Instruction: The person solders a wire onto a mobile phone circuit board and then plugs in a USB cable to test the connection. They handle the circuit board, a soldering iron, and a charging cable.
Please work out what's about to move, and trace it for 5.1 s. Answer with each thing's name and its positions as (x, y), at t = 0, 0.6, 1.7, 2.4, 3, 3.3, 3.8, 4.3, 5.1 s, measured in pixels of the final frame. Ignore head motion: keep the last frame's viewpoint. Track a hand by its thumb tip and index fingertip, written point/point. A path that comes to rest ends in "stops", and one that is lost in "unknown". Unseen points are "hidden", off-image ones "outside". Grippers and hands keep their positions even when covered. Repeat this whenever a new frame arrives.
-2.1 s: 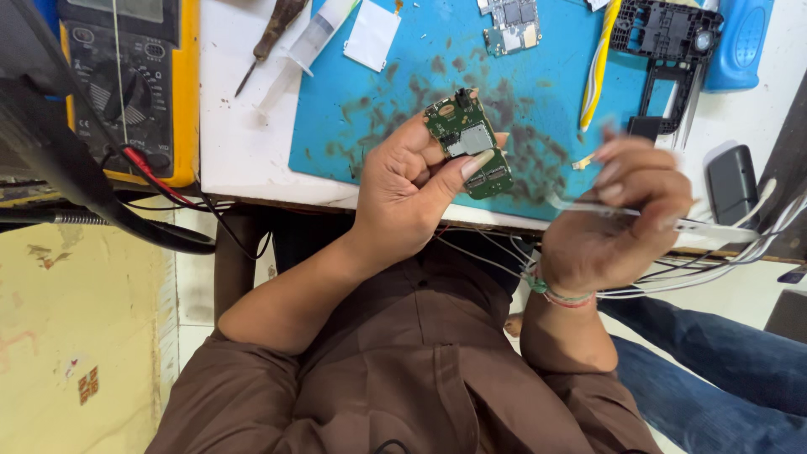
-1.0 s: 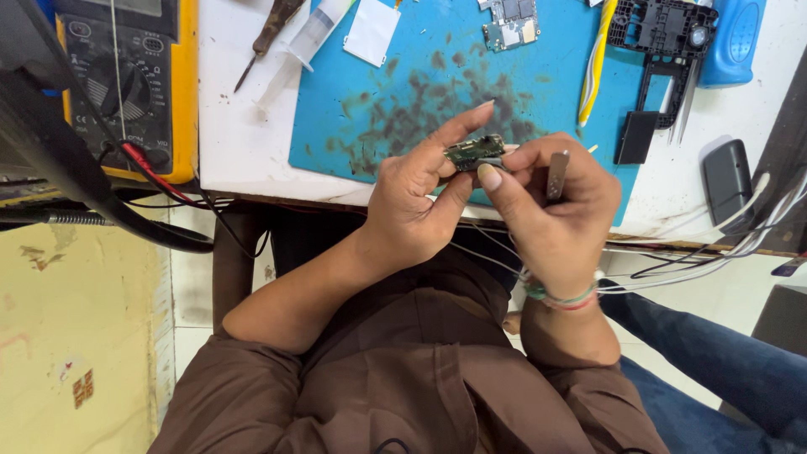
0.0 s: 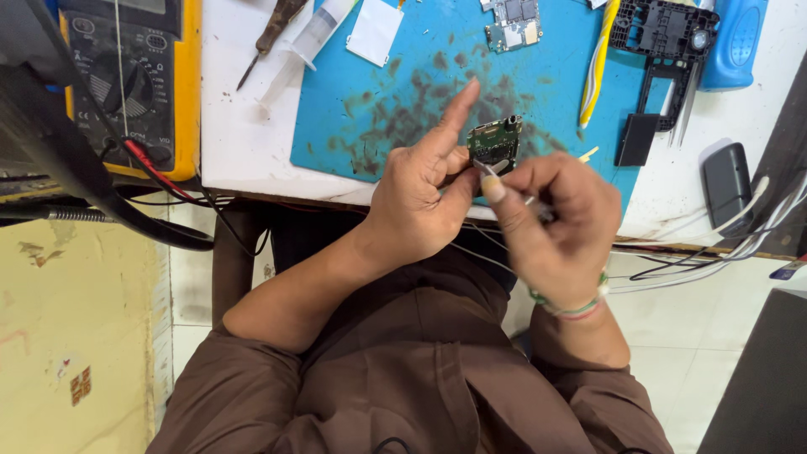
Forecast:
green phone circuit board: (494, 143) (477, 143) (478, 133) (475, 117) (475, 117) (475, 117) (469, 117) stops
curved metal tweezers: (537, 206) (463, 260) (559, 129) (576, 133) (563, 138) (561, 133) (525, 126) (538, 131) (565, 96)
small silver metal shield cover: (485, 169) (449, 163) hidden (401, 61) (412, 62) (420, 30) (441, 6) stops
left hand: (475, 175)/(465, 81) (475, 165)/(448, 75) (380, 81)/(363, 16) (392, 52)/(384, 29) (398, 50)/(400, 31) (417, 49)/(408, 4) (440, 134)/(449, 55) (442, 132)/(451, 63) (444, 128)/(452, 67)
right hand: (493, 181)/(511, 192) (426, 219)/(449, 174) (527, 133)/(547, 123) (557, 123)/(569, 125) (544, 132)/(560, 125) (543, 124)/(556, 124) (490, 135)/(522, 111) (514, 140)/(537, 119) (565, 129)/(576, 104)

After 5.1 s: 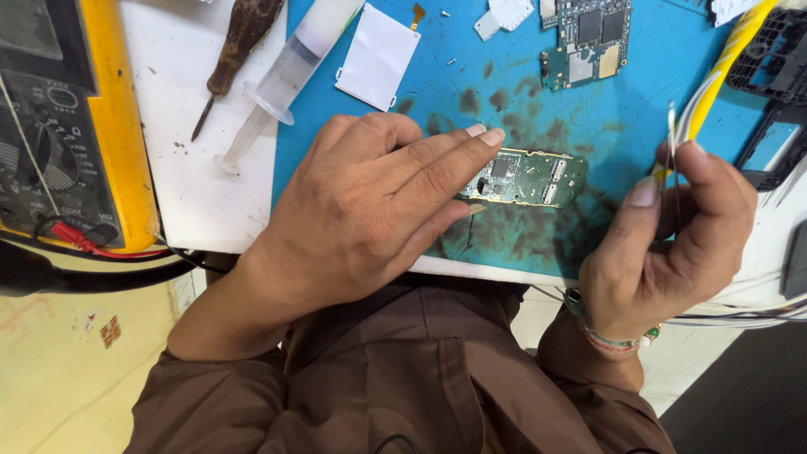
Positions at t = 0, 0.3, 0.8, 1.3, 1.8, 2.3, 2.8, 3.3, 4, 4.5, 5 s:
green phone circuit board: (517, 177) (514, 181) (513, 192) (509, 205) (530, 243) (535, 239) (542, 237) (548, 242) (517, 165) stops
curved metal tweezers: (672, 158) (678, 103) (698, 102) stops
left hand: (473, 211)/(499, 132) (469, 216)/(495, 136) (457, 226)/(481, 176) (463, 254)/(460, 221) (457, 283)/(487, 285) (473, 285)/(489, 295) (477, 285)/(481, 293) (462, 280)/(478, 286) (376, 267)/(393, 284) (340, 257)/(329, 219) (389, 222)/(394, 207)
right hand: (654, 190)/(684, 161) (653, 190)/(692, 151) (503, 242)/(507, 201) (512, 223)/(553, 191) (575, 218)/(580, 205) (566, 213)/(583, 200) (565, 208)/(597, 212) (568, 213)/(604, 224) (566, 219)/(577, 197) (588, 217)/(606, 222) (597, 231)/(614, 235)

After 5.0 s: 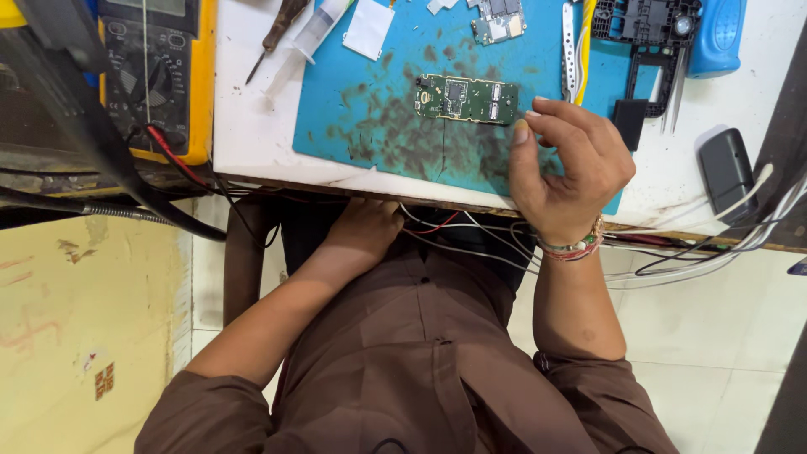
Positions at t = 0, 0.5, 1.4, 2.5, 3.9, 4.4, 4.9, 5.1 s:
thin red wire lead: (436, 227) (429, 231) (417, 241) hidden (400, 114) stops
thin black wire lead: hidden hidden hidden (494, 191) (473, 185) stops
left hand: (390, 231)/(393, 222) (402, 244)/(404, 227) (430, 253)/(435, 220) (388, 130)/(412, 102) (408, 141)/(420, 95) (409, 137)/(419, 98) stops
right hand: (524, 123)/(533, 118) (553, 158)/(559, 155) (429, 260)/(423, 261) (531, 156)/(529, 139) (492, 111)/(500, 109) (480, 110)/(489, 115) stops

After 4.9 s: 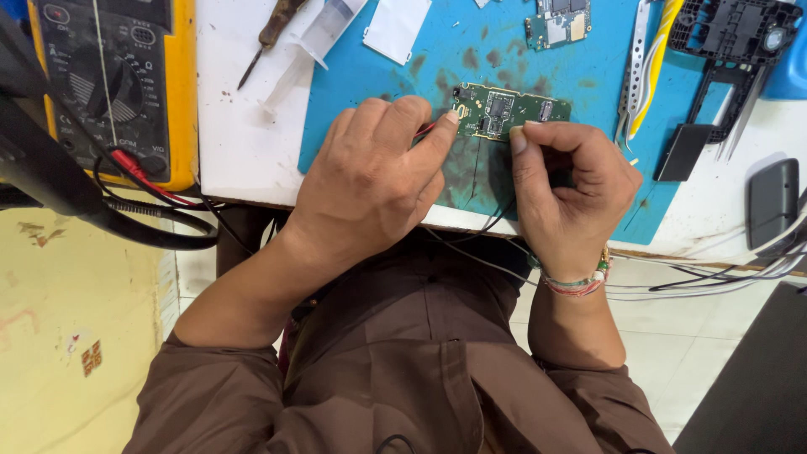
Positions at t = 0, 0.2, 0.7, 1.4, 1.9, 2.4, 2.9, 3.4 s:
green phone circuit board: (509, 113) (509, 113) (509, 113) (509, 113) (509, 113) (509, 113) (509, 113) (515, 137)
thin red wire lead: (426, 127) (426, 127) (425, 127) (424, 127) (424, 126) (422, 128) (397, 157) (367, 191)
thin black wire lead: (498, 217) (498, 217) (497, 217) (496, 217) (495, 218) (495, 220) (493, 252) hidden
left hand: (434, 152)/(450, 115) (435, 152)/(451, 114) (433, 154)/(449, 113) (433, 151)/(449, 113) (434, 150)/(448, 115) (433, 154)/(450, 116) (423, 150)/(443, 112) (399, 151)/(398, 112)
right hand: (524, 130)/(531, 138) (523, 129)/(530, 137) (520, 128)/(530, 135) (519, 126)/(529, 136) (519, 126)/(529, 136) (520, 126)/(530, 136) (510, 190)/(515, 187) (544, 156)/(550, 118)

